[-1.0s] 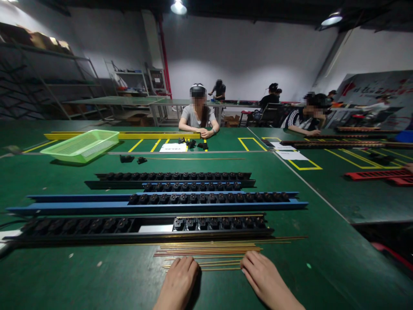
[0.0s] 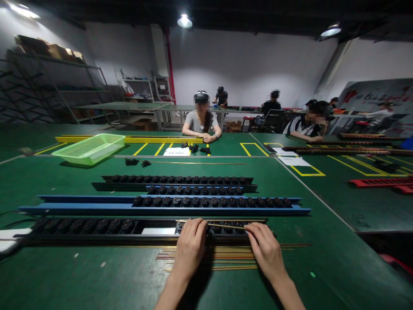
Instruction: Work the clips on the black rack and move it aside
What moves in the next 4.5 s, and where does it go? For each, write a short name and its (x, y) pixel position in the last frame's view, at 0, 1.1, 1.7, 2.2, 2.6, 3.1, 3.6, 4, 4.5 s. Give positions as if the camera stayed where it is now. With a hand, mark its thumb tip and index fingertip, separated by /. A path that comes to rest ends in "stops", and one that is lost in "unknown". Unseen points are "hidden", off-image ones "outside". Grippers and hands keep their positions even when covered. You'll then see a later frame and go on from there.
left hand: (201, 231)/(208, 222) (202, 241)/(209, 221) (203, 242)/(209, 222) (203, 242)/(209, 222) (203, 242)/(210, 222) (222, 240)/(227, 220) stops
right hand: (252, 234)/(245, 228) (250, 226)/(245, 221) (251, 233)/(248, 224) (241, 251)/(234, 237) (217, 235)/(221, 214) (216, 236)/(220, 215) (223, 237)/(227, 215) (228, 235)/(234, 215) (235, 236)/(243, 217)

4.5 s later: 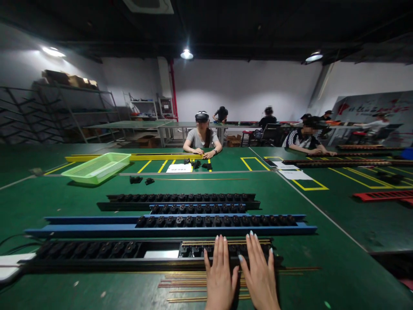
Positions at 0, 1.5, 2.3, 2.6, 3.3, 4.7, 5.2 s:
long black rack with clips: (154, 255) (154, 255) (158, 243) stops
thin brass rod: (226, 243) (227, 243) (224, 231) stops
left hand: (230, 262)/(228, 240) (231, 263)/(227, 240) (227, 250)/(224, 230) (224, 247)/(224, 229) (223, 247)/(223, 229) (219, 248)/(222, 229) (218, 247)/(223, 229)
right hand: (240, 258)/(247, 236) (246, 259)/(255, 238) (242, 246)/(250, 227) (246, 244)/(253, 224) (251, 241)/(252, 223) (222, 241)/(221, 225) (221, 245)/(223, 226)

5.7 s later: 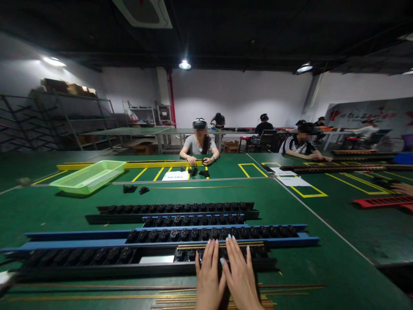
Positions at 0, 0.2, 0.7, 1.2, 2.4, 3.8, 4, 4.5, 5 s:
right hand: (222, 262)/(222, 241) (224, 262)/(224, 241) (232, 258)/(234, 239) (239, 258)/(244, 238) (249, 255)/(255, 237) (235, 258)/(240, 237) (229, 261)/(233, 239) (226, 261)/(228, 239) (221, 262)/(223, 240)

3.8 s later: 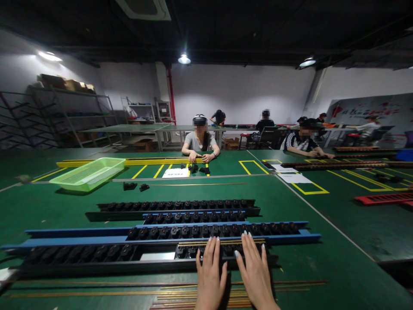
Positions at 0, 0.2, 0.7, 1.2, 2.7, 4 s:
left hand: (219, 261)/(219, 241) (220, 262)/(219, 241) (218, 262)/(219, 241) (217, 264)/(219, 242) (209, 260)/(209, 239) (193, 255)/(190, 237)
right hand: (236, 255)/(241, 234) (231, 258)/(234, 236) (227, 258)/(229, 236) (222, 259)/(224, 237) stops

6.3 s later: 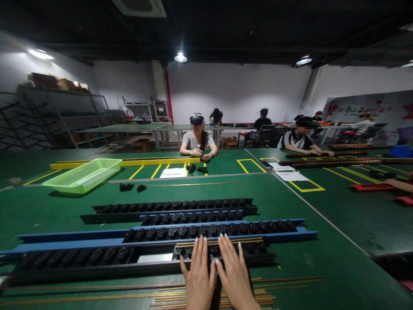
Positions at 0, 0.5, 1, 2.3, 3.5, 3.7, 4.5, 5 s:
left hand: (207, 261)/(207, 240) (211, 263)/(211, 241) (213, 264)/(216, 242) (218, 264)/(220, 242) stops
right hand: (220, 261)/(218, 239) (219, 261)/(217, 240) (218, 261)/(217, 240) (223, 258)/(224, 238) (237, 254)/(241, 235) (237, 255)/(243, 236) (246, 253)/(250, 234) (251, 253)/(256, 234)

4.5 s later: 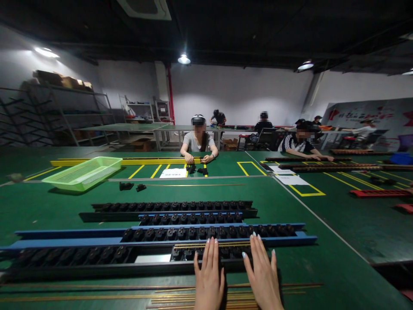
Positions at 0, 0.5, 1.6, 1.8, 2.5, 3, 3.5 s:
right hand: (245, 257)/(249, 237) (250, 257)/(255, 237) (241, 259)/(245, 238) (240, 258)/(244, 239) (241, 259)/(245, 239) (224, 264)/(228, 242) (218, 264)/(221, 241)

